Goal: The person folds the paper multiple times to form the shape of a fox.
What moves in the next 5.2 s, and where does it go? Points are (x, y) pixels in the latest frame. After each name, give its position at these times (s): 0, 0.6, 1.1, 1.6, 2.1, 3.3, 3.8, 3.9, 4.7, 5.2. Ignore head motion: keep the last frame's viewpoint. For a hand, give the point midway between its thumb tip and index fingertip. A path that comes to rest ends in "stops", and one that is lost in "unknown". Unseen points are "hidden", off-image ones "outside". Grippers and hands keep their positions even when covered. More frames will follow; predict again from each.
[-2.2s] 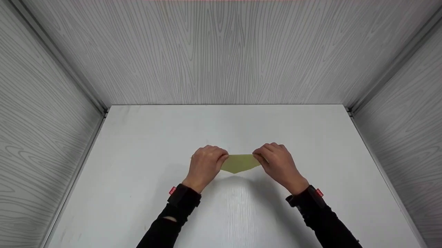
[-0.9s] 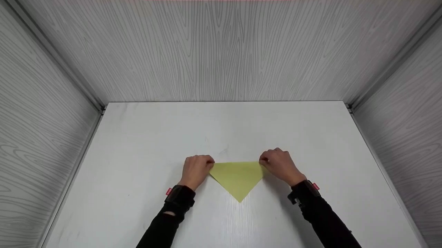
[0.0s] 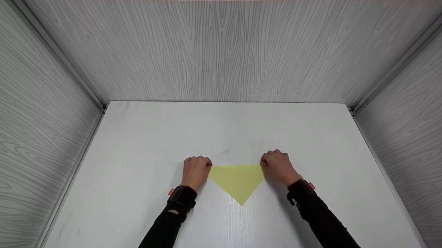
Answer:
yellow origami paper: (240, 179) (241, 179) (238, 178) (237, 172) (236, 170) (237, 168) stops
left hand: (208, 162) (213, 166) (225, 176) (225, 170) (226, 169) (227, 173) stops
right hand: (262, 160) (260, 158) (245, 176) (238, 183) (237, 181) (242, 181) (242, 175) (241, 172) (241, 162) (240, 160)

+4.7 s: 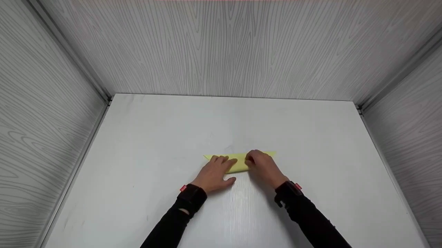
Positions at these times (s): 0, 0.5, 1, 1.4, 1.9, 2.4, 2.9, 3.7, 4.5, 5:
right hand: (245, 158) (244, 156) (245, 155) (244, 154) (244, 155) (244, 156) (243, 160) (243, 165) (250, 166) (260, 166)

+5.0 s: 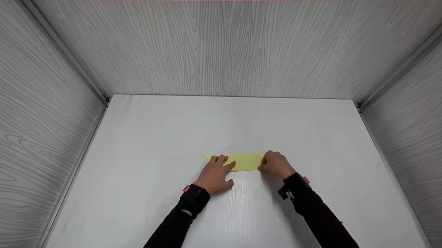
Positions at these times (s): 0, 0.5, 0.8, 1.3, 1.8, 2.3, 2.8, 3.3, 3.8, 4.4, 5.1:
left hand: (231, 167) (232, 166) (232, 165) (233, 164) (235, 161) (238, 164) (237, 165) (227, 166) (219, 166) (236, 164) (232, 166)
right hand: (260, 166) (267, 161) (249, 163) stops

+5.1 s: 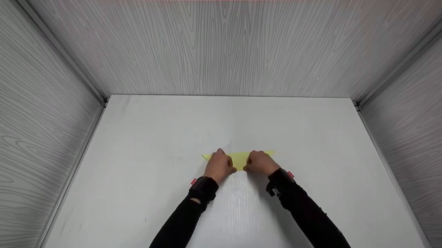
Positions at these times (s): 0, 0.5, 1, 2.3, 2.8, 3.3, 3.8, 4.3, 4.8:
left hand: (230, 166) (221, 167) (218, 169) (224, 168) (225, 168) (224, 168) (226, 165) (231, 163) (232, 163)
right hand: (245, 165) (244, 166) (245, 169) (240, 168) (255, 167) (264, 167) (259, 154) (255, 155) (256, 157)

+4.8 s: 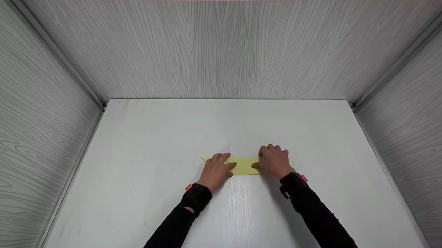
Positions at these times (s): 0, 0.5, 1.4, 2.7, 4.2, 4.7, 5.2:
right hand: (254, 159) (258, 156) (262, 155) (248, 167) (245, 175) stops

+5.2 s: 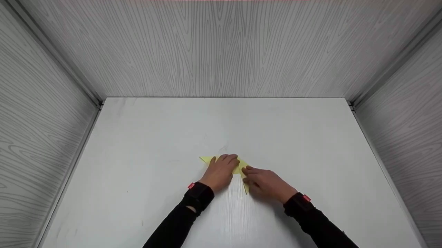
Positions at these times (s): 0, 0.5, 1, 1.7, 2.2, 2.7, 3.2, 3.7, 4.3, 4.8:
left hand: (231, 162) (234, 164) (238, 165) stops
right hand: (243, 176) (243, 178) (246, 183) (247, 160) (242, 154) (240, 154) (241, 155) (246, 160) (255, 165) (257, 166)

